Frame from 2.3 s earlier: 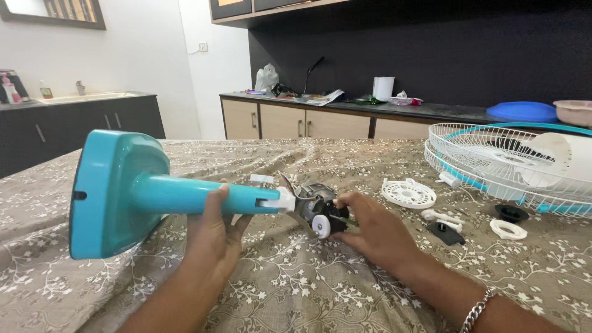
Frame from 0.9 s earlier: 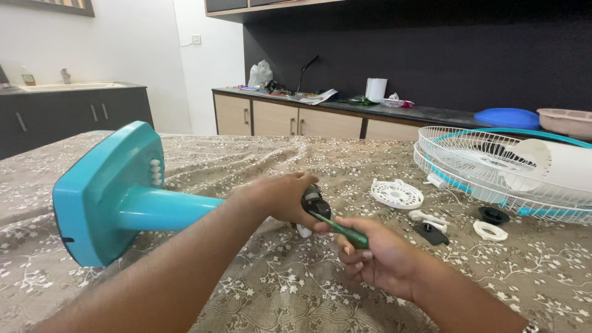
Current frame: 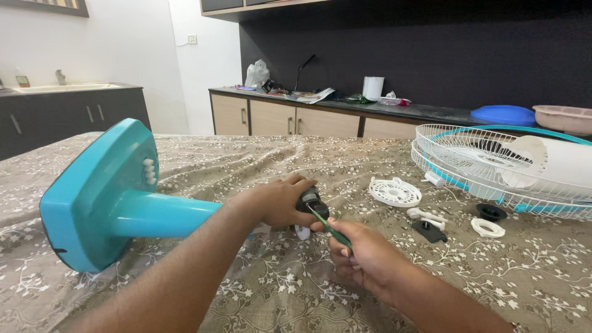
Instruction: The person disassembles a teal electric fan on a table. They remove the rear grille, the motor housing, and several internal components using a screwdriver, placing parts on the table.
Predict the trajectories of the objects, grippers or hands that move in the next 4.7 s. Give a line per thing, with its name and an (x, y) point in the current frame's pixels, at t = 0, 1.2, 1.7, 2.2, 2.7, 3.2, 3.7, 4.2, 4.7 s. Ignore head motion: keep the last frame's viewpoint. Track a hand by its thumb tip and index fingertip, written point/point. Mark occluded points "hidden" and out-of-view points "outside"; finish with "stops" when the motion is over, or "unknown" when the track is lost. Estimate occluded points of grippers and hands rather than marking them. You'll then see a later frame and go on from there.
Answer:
teal fan stand with exposed motor: (141, 215) (140, 221) (139, 220) (140, 222) (134, 222) stops
green-handled screwdriver: (333, 232) (320, 218) (325, 214) (336, 223) (327, 218) (328, 219) (330, 221) (334, 219) (339, 221)
left hand: (316, 229)/(314, 180) (313, 224)/(324, 197) (316, 221)/(320, 209) (311, 233)/(323, 201) (316, 226)/(321, 198) (316, 224)/(320, 212) stops
right hand: (335, 221)/(314, 231) (328, 220)/(316, 228) (326, 212)/(326, 228) (335, 213)/(328, 226) (330, 226)/(343, 237) (328, 211)/(340, 207) (331, 231)/(333, 219) (335, 233)/(333, 226) (338, 223)/(337, 231)

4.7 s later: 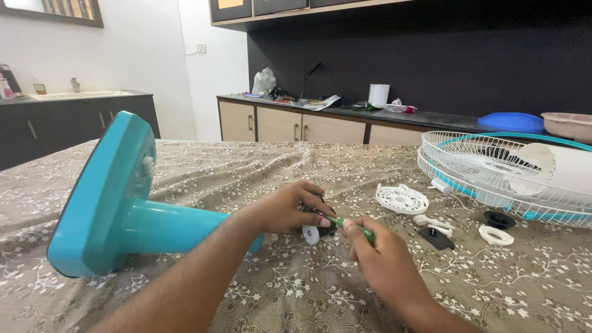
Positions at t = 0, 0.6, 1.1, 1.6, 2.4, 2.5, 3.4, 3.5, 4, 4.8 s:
right hand: (345, 226)/(344, 234) (345, 226)/(342, 236) (342, 227)/(345, 235) (339, 230)/(351, 234) (346, 228)/(354, 229) (342, 229)/(350, 225) (343, 228)/(348, 227) (341, 233)/(343, 226) (344, 228)/(332, 208) (345, 236)/(338, 231)

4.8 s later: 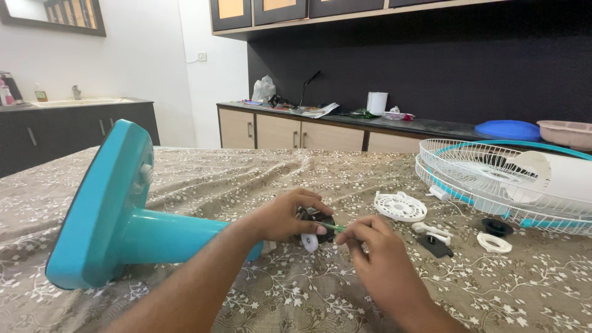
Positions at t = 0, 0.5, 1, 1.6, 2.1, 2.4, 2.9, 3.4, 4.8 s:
teal fan stand with exposed motor: (149, 236) (155, 230) (159, 219) stops
green-handled screwdriver: (340, 229) (363, 217) (360, 215) (355, 220) (350, 222) (372, 226) (371, 233) (380, 232) (354, 210)
left hand: (323, 233)/(333, 212) (311, 221)/(321, 211) (308, 225)/(313, 215) (313, 225)/(314, 215) (310, 224)/(315, 213) (312, 225)/(314, 214) (317, 225)/(319, 215) (357, 231)/(355, 222) (253, 257)/(254, 183)
right hand: (346, 242)/(339, 237) (364, 219)/(366, 216) (368, 219)/(356, 228) (364, 221)/(352, 234) (363, 225)/(349, 235) (362, 225)/(365, 241) (356, 227)/(350, 243) (364, 225)/(352, 232) (325, 220)/(352, 235)

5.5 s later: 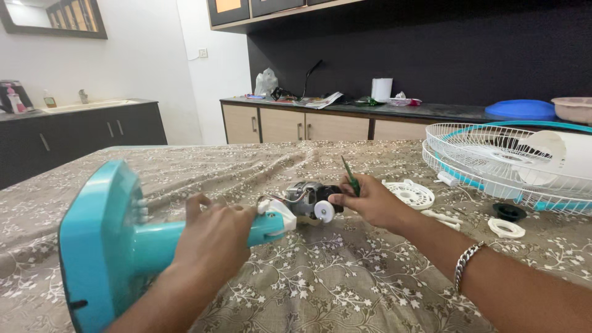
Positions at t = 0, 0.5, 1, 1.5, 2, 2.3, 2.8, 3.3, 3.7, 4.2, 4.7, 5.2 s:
teal fan stand with exposed motor: (159, 247) (173, 258) (172, 269) (146, 247) (118, 228) (119, 231) (115, 235) (121, 235) (114, 236) (119, 236) (127, 237) (128, 238)
green-handled screwdriver: (353, 182) (358, 177) (373, 209) (359, 220) (326, 236) (304, 244) (300, 245) (311, 247) stops
left hand: (227, 239)/(252, 220) (300, 256)/(289, 224) (346, 200)/(345, 174) (343, 216)/(335, 196) (328, 208)/(316, 189) (329, 211)/(316, 193) (324, 212)/(317, 202) (327, 210)/(316, 204) (329, 218)/(312, 214) (332, 214)/(315, 213) stops
right hand: (330, 199)/(353, 199) (333, 184)/(350, 193) (345, 213)/(358, 226) (351, 212)/(349, 231) (329, 223)/(311, 234) (309, 229)/(294, 241) (309, 235)/(291, 237) (318, 238)/(305, 235) (320, 230)/(305, 233) stops

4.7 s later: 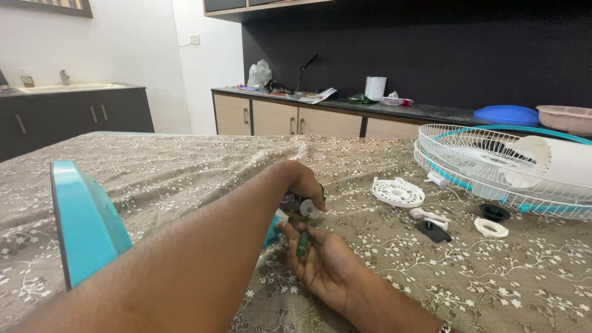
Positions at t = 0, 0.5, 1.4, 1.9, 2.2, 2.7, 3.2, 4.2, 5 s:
teal fan stand with exposed motor: (107, 231) (109, 232) (110, 233) (111, 236) (113, 236) (112, 238) (114, 234) (116, 237) (150, 254)
green-handled screwdriver: (303, 240) (302, 243) (298, 245) (295, 241) (296, 243) (294, 243) (307, 242) (308, 244) (320, 233)
left hand: (326, 212)/(308, 209) (326, 212)/(308, 210) (326, 212)/(307, 211) (326, 212)/(307, 214) (327, 212)/(308, 212) (324, 212)/(306, 211) (325, 212)/(307, 210) (321, 212)/(308, 208) (326, 211)/(312, 186)
right hand: (309, 227)/(294, 228) (309, 228)/(296, 229) (310, 229)/(297, 229) (306, 227)/(293, 228) (305, 229)/(296, 231) (305, 228)/(290, 230) (309, 225)/(295, 227) (312, 223)/(300, 228) (338, 218)/(325, 218)

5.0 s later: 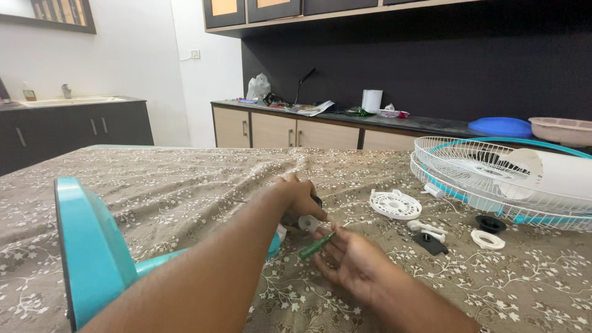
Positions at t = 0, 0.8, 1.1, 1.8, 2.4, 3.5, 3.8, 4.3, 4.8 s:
teal fan stand with exposed motor: (151, 265) (175, 281) (175, 281) (205, 264) stops
green-handled screwdriver: (319, 244) (306, 247) (304, 248) (301, 250) (304, 242) stops
left hand: (325, 222)/(311, 198) (314, 256)/(297, 265) (300, 242)/(288, 215) (291, 219)/(313, 188) (286, 218)/(292, 200) stops
right hand: (337, 229)/(324, 229) (315, 233)/(303, 236) (309, 242)/(298, 245) (310, 238)/(294, 239) (310, 230)/(293, 232) (311, 230)/(295, 231) (310, 231)/(294, 233) (310, 231)/(294, 233) (307, 228)/(301, 233)

